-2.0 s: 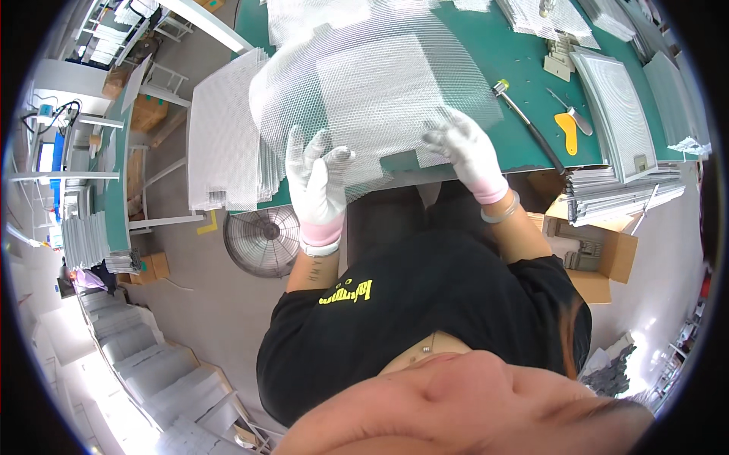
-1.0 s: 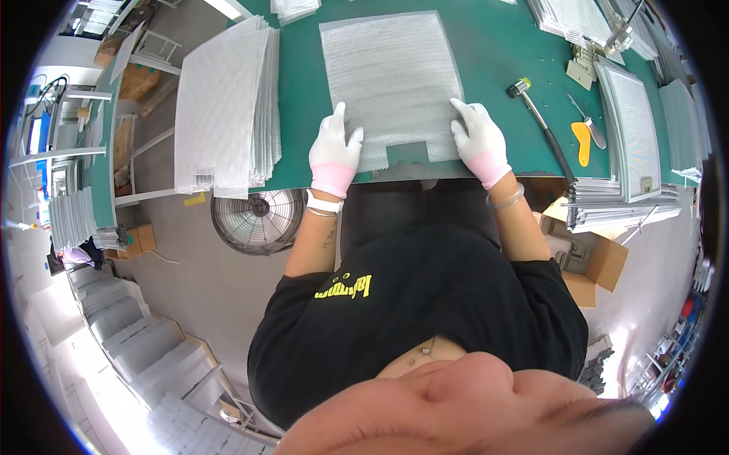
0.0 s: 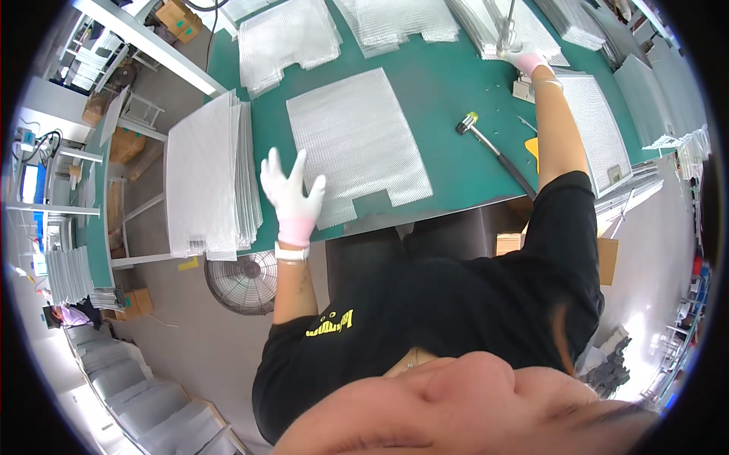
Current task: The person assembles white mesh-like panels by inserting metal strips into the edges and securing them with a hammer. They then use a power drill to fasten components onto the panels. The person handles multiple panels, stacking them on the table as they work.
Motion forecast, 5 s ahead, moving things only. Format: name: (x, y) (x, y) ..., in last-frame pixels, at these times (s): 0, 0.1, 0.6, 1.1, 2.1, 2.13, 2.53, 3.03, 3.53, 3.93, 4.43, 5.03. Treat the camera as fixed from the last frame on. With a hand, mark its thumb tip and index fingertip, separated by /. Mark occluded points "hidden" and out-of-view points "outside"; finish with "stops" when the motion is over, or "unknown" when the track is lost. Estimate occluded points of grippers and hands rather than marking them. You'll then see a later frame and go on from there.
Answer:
notched diamond metal mesh panel: (515, 23) (511, 20) (424, 61) (376, 139) (358, 144) (357, 144) (361, 148) (360, 150) (333, 153) (181, 138) (319, 118) (335, 126)
left hand: (317, 185)/(299, 158) (312, 186)/(290, 162) (399, 144)/(388, 116) (336, 199)/(331, 182) (327, 222)/(313, 209) (327, 223)/(312, 209) (326, 221)/(305, 207) (312, 211)/(313, 202) (271, 191)/(246, 183) (264, 208)/(224, 179) (276, 204)/(265, 180) (282, 211)/(270, 184)
right hand: (495, 47)/(515, 38) (508, 31)/(530, 26) (432, 150)/(463, 109) (458, 162)/(471, 122) (450, 177)/(452, 147) (450, 177)/(452, 148) (451, 177)/(455, 151) (455, 160)/(446, 159) (424, 170)/(415, 127) (301, 240)/(261, 217) (417, 135)/(432, 76) (449, 134)/(453, 90)

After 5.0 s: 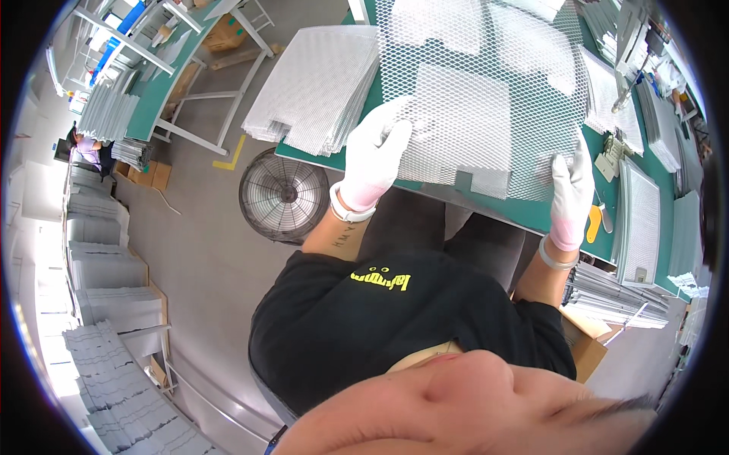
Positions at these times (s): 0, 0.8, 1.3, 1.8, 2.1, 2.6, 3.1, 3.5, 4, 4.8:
notched diamond metal mesh panel: (481, 93) (467, 118) (470, 119) (350, 17) (436, 83) (463, 115) (460, 123) (458, 127) (457, 132) (460, 150)
left hand: (405, 125)/(408, 100) (421, 131)/(401, 104) (420, 133)/(400, 104) (444, 153)/(406, 75) (392, 116)/(389, 91) (431, 143)/(414, 106) (431, 146)/(416, 115) (429, 150)/(415, 119) (424, 152)/(426, 124) (414, 212)/(423, 216)
right hand: (555, 155)/(571, 126) (511, 167)/(529, 141) (520, 166)/(540, 140) (444, 168)/(437, 128) (517, 151)/(548, 117) (502, 159)/(525, 135) (496, 160)/(514, 141) (493, 163)/(509, 146) (548, 153)/(552, 143) (513, 213)/(515, 206)

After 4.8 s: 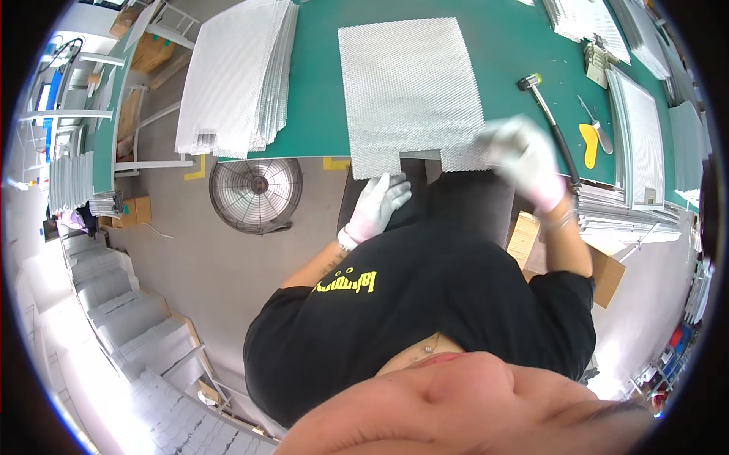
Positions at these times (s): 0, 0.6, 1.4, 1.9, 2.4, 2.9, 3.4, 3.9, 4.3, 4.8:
notched diamond metal mesh panel: (411, 93) (412, 93) (410, 96) (410, 96) (410, 96) (433, 120) (435, 125) (441, 118) (431, 63) (429, 67)
gray plastic latch: (492, 143) (426, 175) (418, 173) (418, 179) (421, 172) (461, 187) (472, 188) (453, 184) (428, 122) (436, 125)
left hand: (382, 174)/(394, 174) (391, 166)/(405, 169) (407, 167)/(419, 175) (406, 169)/(416, 176) (409, 211)/(419, 203) (463, 165)/(480, 134) (462, 174)/(475, 141) (453, 170)/(471, 140) (413, 110)/(429, 86) (460, 201)/(477, 180)
right hand: (493, 153)/(494, 144) (436, 179)/(427, 173) (440, 169)/(433, 171) (450, 163)/(440, 172) (425, 173)/(412, 175) (477, 173)/(462, 173) (473, 174)/(467, 171) (456, 164)/(436, 167) (591, 218)/(587, 219) (647, 213)/(649, 211)

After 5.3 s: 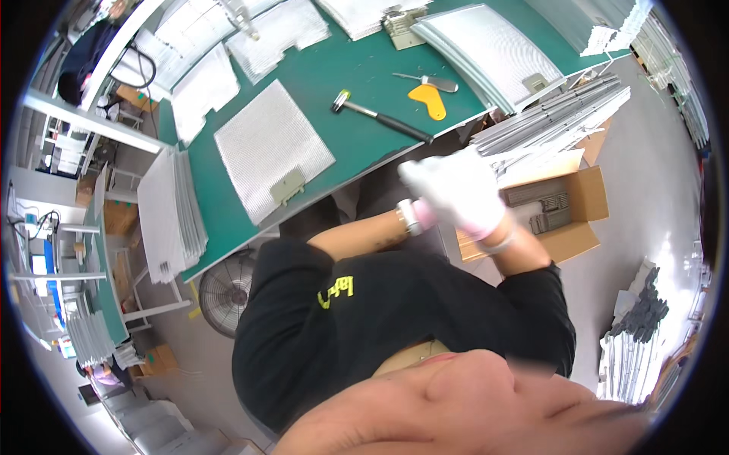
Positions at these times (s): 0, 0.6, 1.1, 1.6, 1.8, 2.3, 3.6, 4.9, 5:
notched diamond metal mesh panel: (272, 149) (272, 149) (272, 149) (291, 157) (270, 139) (265, 131) (268, 147) (130, 116) (126, 91)
gray plastic latch: (287, 185) (287, 185) (287, 185) (298, 208) (285, 179) (281, 163) (287, 175) (178, 175) (171, 145)
bendable metal frame strip: (456, 171) (349, 267) (373, 207) (359, 180) (352, 183) (353, 191) (364, 201) (241, 250) (236, 237)
left hand: (466, 180)/(468, 162) (192, 261)/(223, 247) (269, 224)/(250, 214) (327, 192)/(347, 179) (315, 154)/(331, 144) (333, 143)/(331, 135) (239, 213)/(234, 200) (138, 235)/(133, 228) (131, 209)/(128, 206)
right hand: (429, 186)/(421, 170) (560, 147)/(544, 136) (338, 80)/(335, 90) (352, 187)/(354, 160) (352, 188)/(353, 162) (349, 195)/(351, 169) (319, 144)/(323, 149) (222, 106)/(242, 110) (218, 77)/(235, 78)

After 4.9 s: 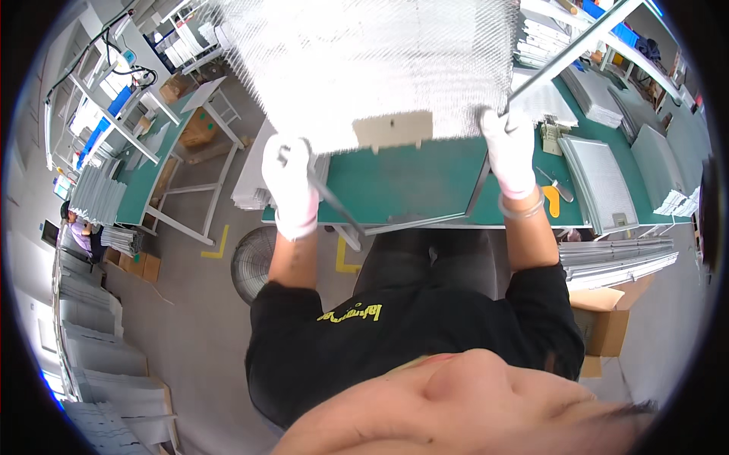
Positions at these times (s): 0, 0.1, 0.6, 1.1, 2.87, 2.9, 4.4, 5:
notched diamond metal mesh panel: (382, 51) (390, 31) (444, 41) (445, 49) (435, 70) (437, 70) (430, 133) (434, 150)
gray plastic latch: (393, 129) (405, 103) (446, 107) (445, 114) (432, 148) (433, 148) (429, 195) (429, 182)
bendable metal frame strip: (416, 223) (415, 210) (428, 190) (428, 186) (428, 184) (429, 183) (429, 200) (430, 180)
left hand: (301, 144)/(296, 135) (314, 118)/(311, 114) (365, 112)/(362, 93) (369, 118)/(365, 105) (370, 107)/(368, 99) (370, 108)/(368, 100) (409, 187)/(369, 172) (367, 124)/(370, 116)
right hand: (478, 112)/(486, 127) (485, 93)/(491, 102) (510, 99)/(509, 99) (504, 106)/(507, 103) (497, 110)/(504, 120) (497, 113)/(504, 122) (452, 190)/(483, 167) (508, 124)/(510, 120)

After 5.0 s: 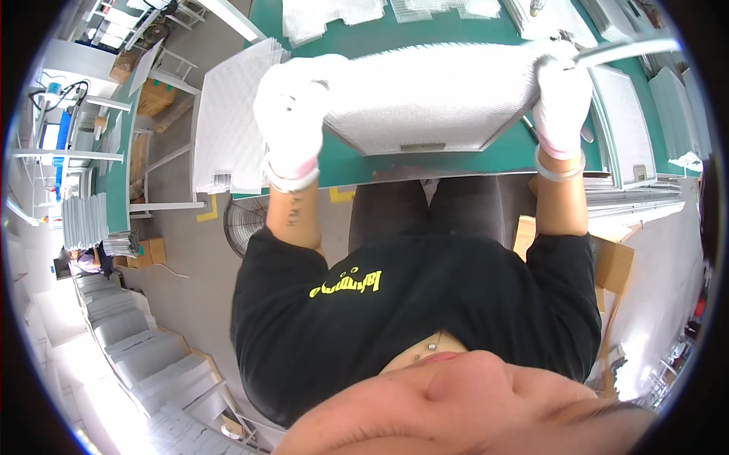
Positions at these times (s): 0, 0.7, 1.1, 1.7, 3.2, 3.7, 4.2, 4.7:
notched diamond metal mesh panel: (427, 98) (433, 231) (429, 239) (433, 117) (445, 216) (448, 219) (415, 153) (421, 76)
gray plastic latch: (423, 147) (422, 156) hidden hidden (419, 146) (421, 148) (405, 111) (411, 113)
bendable metal frame strip: (424, 152) (424, 147) (474, 146) (602, 88) (421, 137) (425, 138) (403, 105) (405, 114)
left hand: (318, 84)/(321, 71) (375, 174)/(376, 163) (448, 173)/(460, 151) (344, 168)/(341, 146) (371, 181)/(380, 159) (395, 149)/(395, 145) (317, 201)/(344, 155) (334, 67)/(334, 61)
right hand: (534, 63)/(536, 57) (537, 288)/(542, 271) (537, 287)/(543, 269) (554, 93)/(539, 113) (550, 229)/(556, 217) (550, 232)/(554, 219) (539, 194)/(539, 185) (539, 66)/(528, 57)

